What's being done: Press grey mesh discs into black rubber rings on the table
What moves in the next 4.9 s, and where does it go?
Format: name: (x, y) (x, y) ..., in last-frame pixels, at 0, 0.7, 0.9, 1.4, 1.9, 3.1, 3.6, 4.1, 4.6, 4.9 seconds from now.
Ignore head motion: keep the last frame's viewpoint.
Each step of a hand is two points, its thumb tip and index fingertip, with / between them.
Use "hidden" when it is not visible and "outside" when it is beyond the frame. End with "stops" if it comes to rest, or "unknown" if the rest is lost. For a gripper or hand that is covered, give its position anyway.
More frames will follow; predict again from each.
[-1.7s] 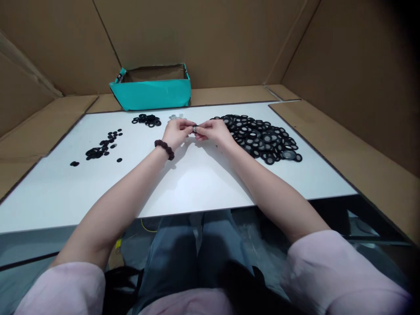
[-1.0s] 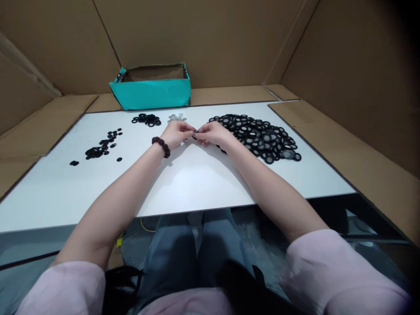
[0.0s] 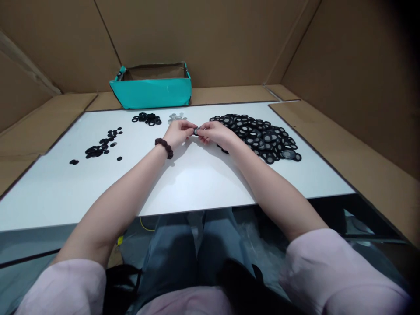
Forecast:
black rubber ring with grey mesh: (196, 131) (196, 130) (196, 129) (196, 131) (197, 127) (192, 126) stops
right hand: (195, 134)/(199, 134) (194, 134)/(198, 134) (195, 132)/(197, 132) (192, 135)/(198, 133) (192, 132)/(198, 129) (191, 133)/(196, 128) (189, 128)/(195, 123) (191, 124)/(193, 121) (192, 128)/(190, 123) (193, 129)/(191, 124)

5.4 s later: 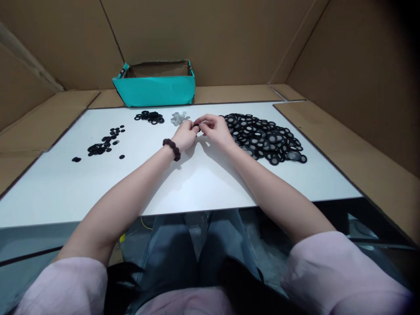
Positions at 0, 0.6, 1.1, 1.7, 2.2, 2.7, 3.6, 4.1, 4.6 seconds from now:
black rubber ring with grey mesh: (196, 126) (196, 129) (197, 133) (233, 109) hidden hidden hidden hidden hidden
left hand: (198, 128)/(198, 131) (197, 130)/(198, 133) (199, 134)/(198, 137) (187, 112)/(180, 122) (188, 109)/(181, 120) (154, 116)/(156, 113) (141, 124)/(141, 120) (138, 126)/(135, 116) (166, 113)/(172, 112)
right hand: (197, 127)/(195, 125) (195, 132)/(192, 127) (199, 132)/(195, 131) (237, 107)/(228, 108) (240, 114)/(234, 114) (233, 110)/(226, 111) (222, 115)/(219, 117) (222, 114)/(218, 117) (206, 119)/(203, 121)

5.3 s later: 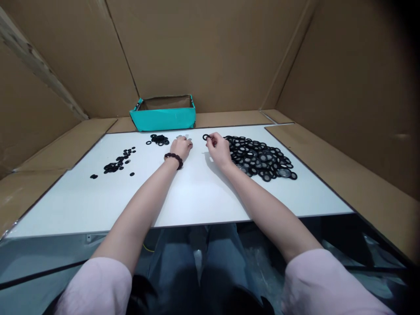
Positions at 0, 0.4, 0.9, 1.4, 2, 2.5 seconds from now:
black rubber ring: (205, 137) (205, 137) (208, 136) (197, 146) (196, 152) (197, 152)
grey mesh disc: hidden hidden (179, 136) (190, 145) (195, 154) (196, 153)
left hand: (190, 145)/(191, 146) (182, 141)/(185, 138) (175, 137)/(179, 138) (188, 149)/(191, 144) (194, 154)/(194, 154) (196, 153)/(193, 155)
right hand: (207, 139)/(207, 141) (207, 138)/(207, 141) (210, 137)/(210, 141) (198, 147)/(198, 150) (196, 156)/(197, 157) (198, 154)/(199, 156)

